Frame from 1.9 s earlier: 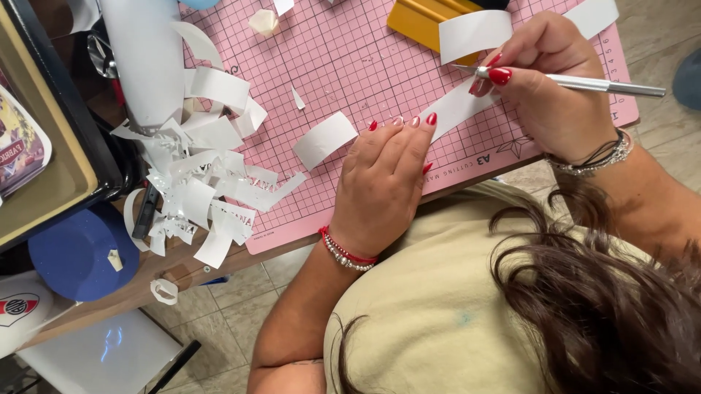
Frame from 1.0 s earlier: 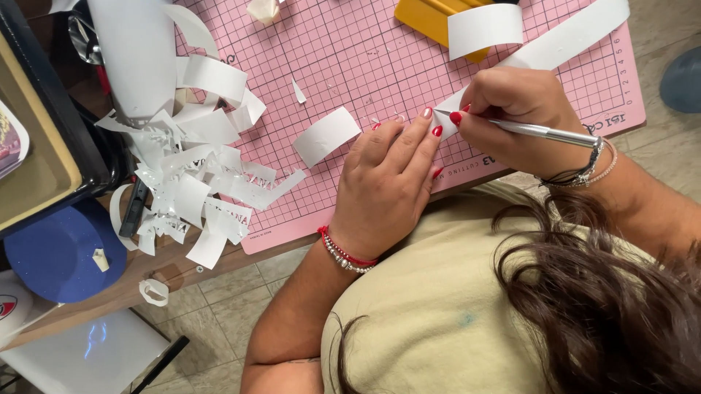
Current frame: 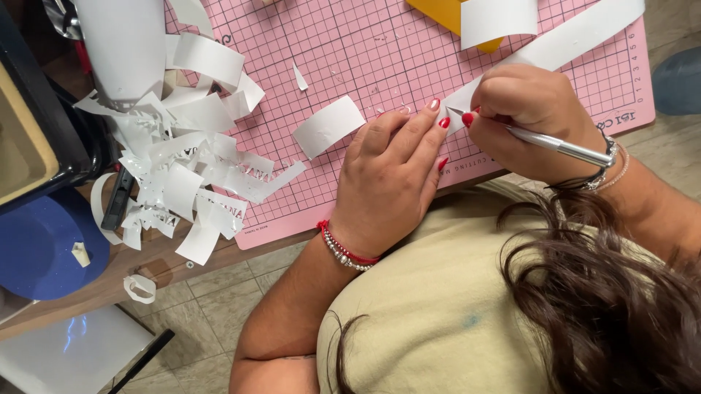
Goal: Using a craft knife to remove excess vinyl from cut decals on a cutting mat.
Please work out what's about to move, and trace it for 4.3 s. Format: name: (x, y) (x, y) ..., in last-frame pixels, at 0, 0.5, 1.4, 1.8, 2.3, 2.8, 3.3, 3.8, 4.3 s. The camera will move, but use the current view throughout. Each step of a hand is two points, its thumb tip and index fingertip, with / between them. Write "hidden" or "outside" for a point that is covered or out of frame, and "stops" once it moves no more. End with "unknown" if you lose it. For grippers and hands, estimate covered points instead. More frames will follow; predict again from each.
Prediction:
silver craft knife: (530, 136) (549, 139) (558, 142) (570, 116) (533, 127) (538, 135) (558, 138) (595, 102) (588, 98)
long white vinyl strip: (520, 58) (517, 66) (515, 68) (521, 61) (529, 57) (527, 61) (522, 63) (554, 42) (560, 31)
short white vinyl piece: hidden hidden hidden hidden hidden hidden hidden (438, 137) (339, 79)
left hand: (441, 157)/(444, 124) (440, 156)/(445, 122) (441, 155)/(445, 123) (444, 154)/(446, 134) (445, 151)/(449, 132) (449, 149)/(450, 131) (445, 148)/(447, 134) (438, 154)/(433, 149) (376, 115)/(331, 60)
right hand: (484, 112)/(497, 123) (495, 120)/(503, 130) (487, 127)/(501, 136) (490, 110)/(518, 118) (473, 115)/(497, 120) (482, 120)/(501, 124) (485, 122)/(512, 134) (509, 107)/(539, 115) (505, 100)/(532, 102)

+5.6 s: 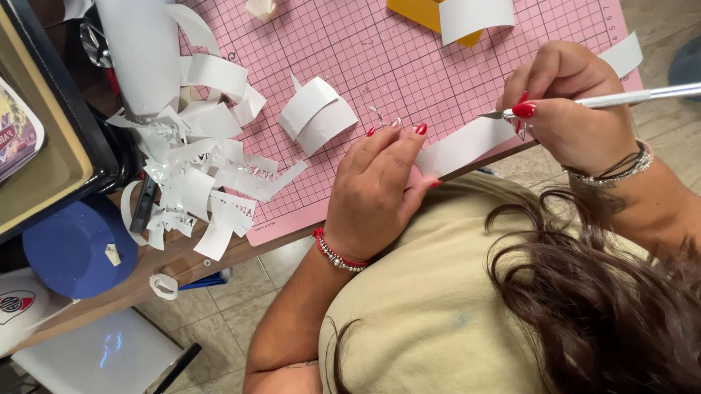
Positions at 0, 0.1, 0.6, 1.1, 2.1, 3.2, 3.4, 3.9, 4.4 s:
silver craft knife: (594, 102) (590, 101) (559, 117) (543, 127) (551, 102) (525, 137) (519, 137) (513, 145) (518, 154)
long white vinyl strip: (515, 118) (507, 118) (483, 107) (487, 103) (483, 109) (491, 94) stops
left hand: (435, 176)/(418, 138) (448, 189)/(414, 135) (412, 166)/(403, 142) (413, 162)/(406, 142) (413, 167)/(398, 130) (414, 168)/(413, 144) (411, 167)/(413, 148) (421, 166)/(433, 148) (421, 162)/(430, 147)
right hand: (518, 106)/(542, 99) (514, 100)/(534, 93) (484, 109)/(512, 103) (472, 116)/(495, 115) (483, 86)/(506, 80) (461, 128)/(489, 134) (456, 126)/(485, 135) (455, 131)/(481, 138) (463, 135)/(494, 144)

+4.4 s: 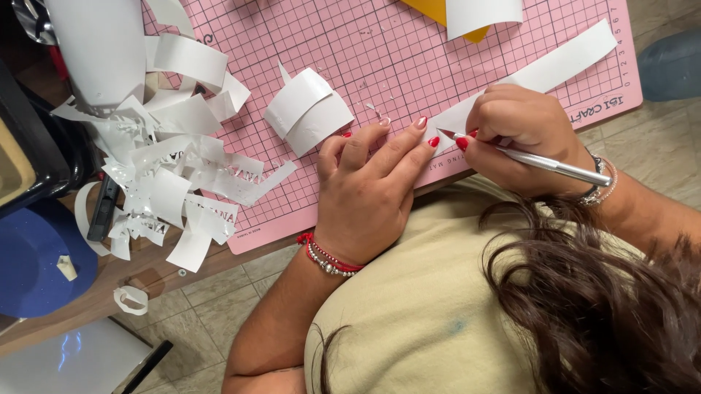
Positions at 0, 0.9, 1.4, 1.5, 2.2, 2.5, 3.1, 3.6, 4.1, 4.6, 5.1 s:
silver craft knife: (524, 156) (541, 161) (550, 137) (536, 140) (518, 149) (520, 157) (540, 157) (574, 109) (616, 64) (642, 38) (640, 72)
long white vinyl strip: (501, 86) (501, 90) (496, 91) (497, 88) (497, 85) (497, 85) (498, 85) (530, 84) (537, 80) (544, 77) (534, 85)
short white vinyl piece: hidden hidden hidden hidden hidden hidden hidden (424, 150) (314, 74) (300, 86) (300, 86)
left hand: (423, 163)/(433, 146) (422, 165)/(429, 147) (420, 165)/(430, 150) (424, 165)/(430, 148) (423, 164)/(429, 147) (422, 163)/(429, 147) (423, 162)/(430, 148) (422, 169)/(420, 164) (360, 112)/(328, 95) (487, 162)/(481, 119) (479, 164)/(479, 129)
right hand: (466, 134)/(499, 145) (479, 143)/(504, 155) (473, 135)/(506, 139) (468, 126)/(498, 134) (465, 127)/(489, 138) (471, 128)/(491, 142) (477, 141)/(495, 151) (492, 127)/(524, 132) (566, 62)/(570, 58) (614, 34)/(617, 21) (543, 70)/(584, 66)

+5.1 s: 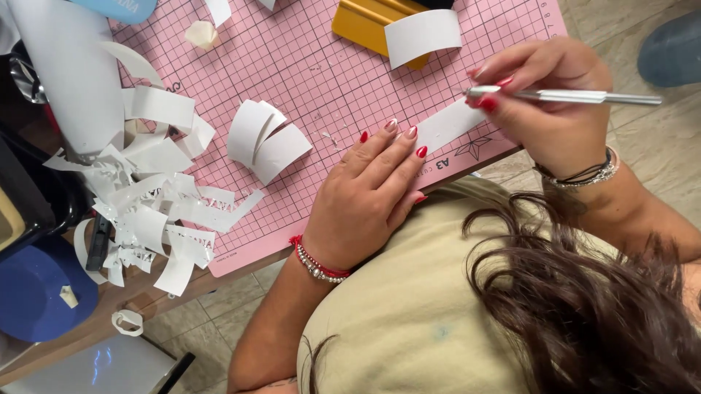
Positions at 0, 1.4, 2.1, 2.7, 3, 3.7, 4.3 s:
silver craft knife: (564, 95) (546, 107) (567, 82) (548, 96) (536, 108) (508, 143) (500, 157)
long white vinyl strip: (469, 112) (463, 114) (471, 111) (461, 119) (457, 122) (447, 119) (445, 119)
left hand: (425, 189)/(423, 155) (412, 179)/(420, 144) (427, 180)/(345, 106) (407, 169)/(396, 151) (421, 172)/(421, 155) (417, 173)/(422, 157) (404, 178)/(420, 156)
right hand: (478, 96)/(512, 91) (468, 106)/(500, 109) (486, 88)/(515, 87) (459, 103)/(494, 93) (446, 111)/(485, 112) (439, 124)/(476, 139) (442, 134)/(447, 133)

